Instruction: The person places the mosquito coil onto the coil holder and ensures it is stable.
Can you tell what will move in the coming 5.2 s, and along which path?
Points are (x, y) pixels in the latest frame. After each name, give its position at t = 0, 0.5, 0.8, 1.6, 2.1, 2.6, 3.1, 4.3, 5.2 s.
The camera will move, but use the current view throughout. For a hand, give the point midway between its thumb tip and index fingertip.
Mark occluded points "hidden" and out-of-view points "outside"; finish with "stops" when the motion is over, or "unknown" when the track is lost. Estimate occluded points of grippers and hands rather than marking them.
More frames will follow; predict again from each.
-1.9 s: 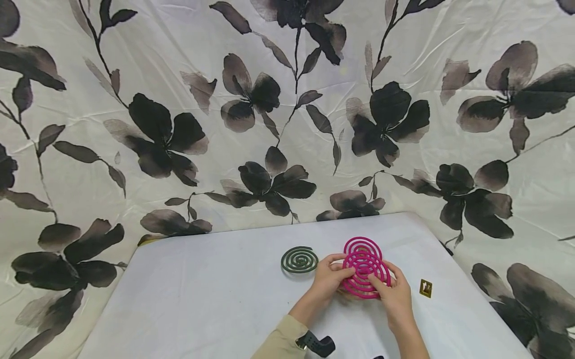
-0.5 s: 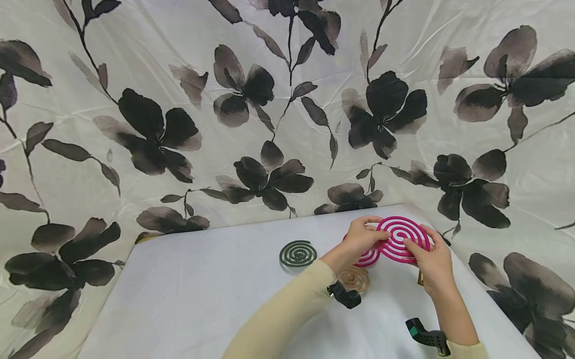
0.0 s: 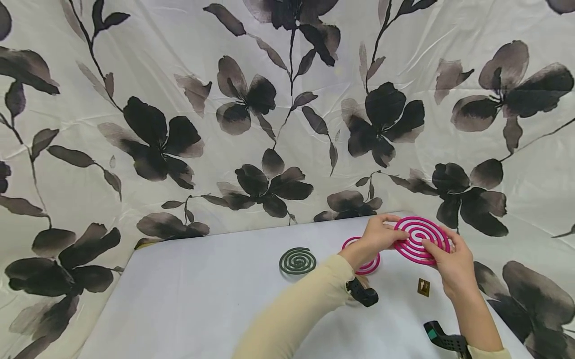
pink spiral mosquito coil: (420, 240) (424, 250) (424, 258) (428, 271) (426, 277) (424, 280) (423, 281) (425, 286) (426, 289)
left hand: (396, 227) (398, 236) (399, 244) (403, 257) (404, 264) (401, 267) (400, 268) (405, 276) (406, 278)
right hand: (422, 231) (423, 241) (425, 248) (427, 264) (425, 269) (421, 272) (420, 273) (423, 278) (422, 279)

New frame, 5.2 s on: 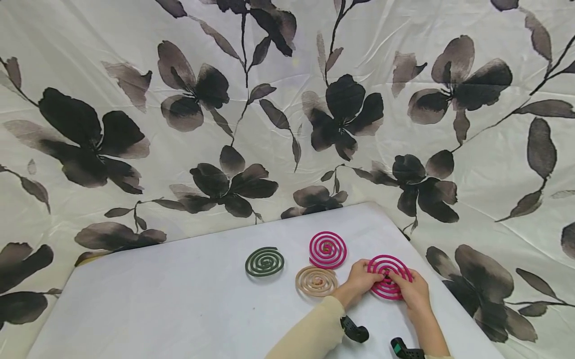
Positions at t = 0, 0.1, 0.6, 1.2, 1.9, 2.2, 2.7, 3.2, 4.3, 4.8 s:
pink spiral mosquito coil: (389, 277) (389, 277) (387, 278) (387, 277) (388, 278) (387, 278) (385, 279) (385, 279) (384, 278) (375, 273)
left hand: (371, 269) (371, 269) (370, 271) (370, 271) (371, 269) (370, 270) (369, 270) (369, 270) (367, 268) (360, 264)
right hand: (385, 268) (385, 268) (384, 269) (384, 270) (384, 270) (383, 271) (381, 272) (381, 272) (379, 271) (370, 267)

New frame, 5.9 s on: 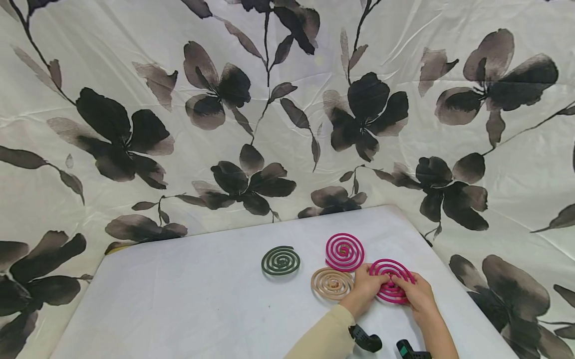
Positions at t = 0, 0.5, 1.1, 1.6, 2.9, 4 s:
left hand: (374, 271) (375, 272) (372, 278) (369, 288) (361, 310) (284, 283)
right hand: (387, 272) (386, 272) (387, 273) (387, 273) (401, 281) (399, 256)

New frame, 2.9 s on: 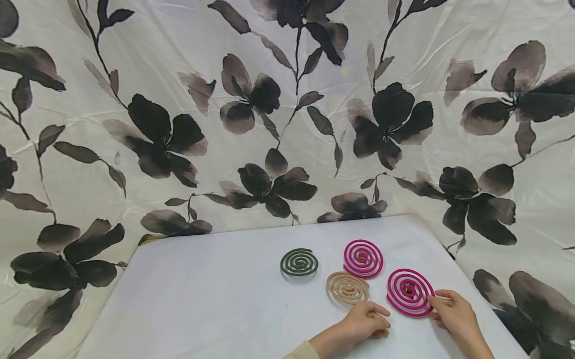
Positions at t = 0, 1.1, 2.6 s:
left hand: (378, 317) (303, 283) (140, 267)
right hand: (421, 292) (420, 265) (395, 244)

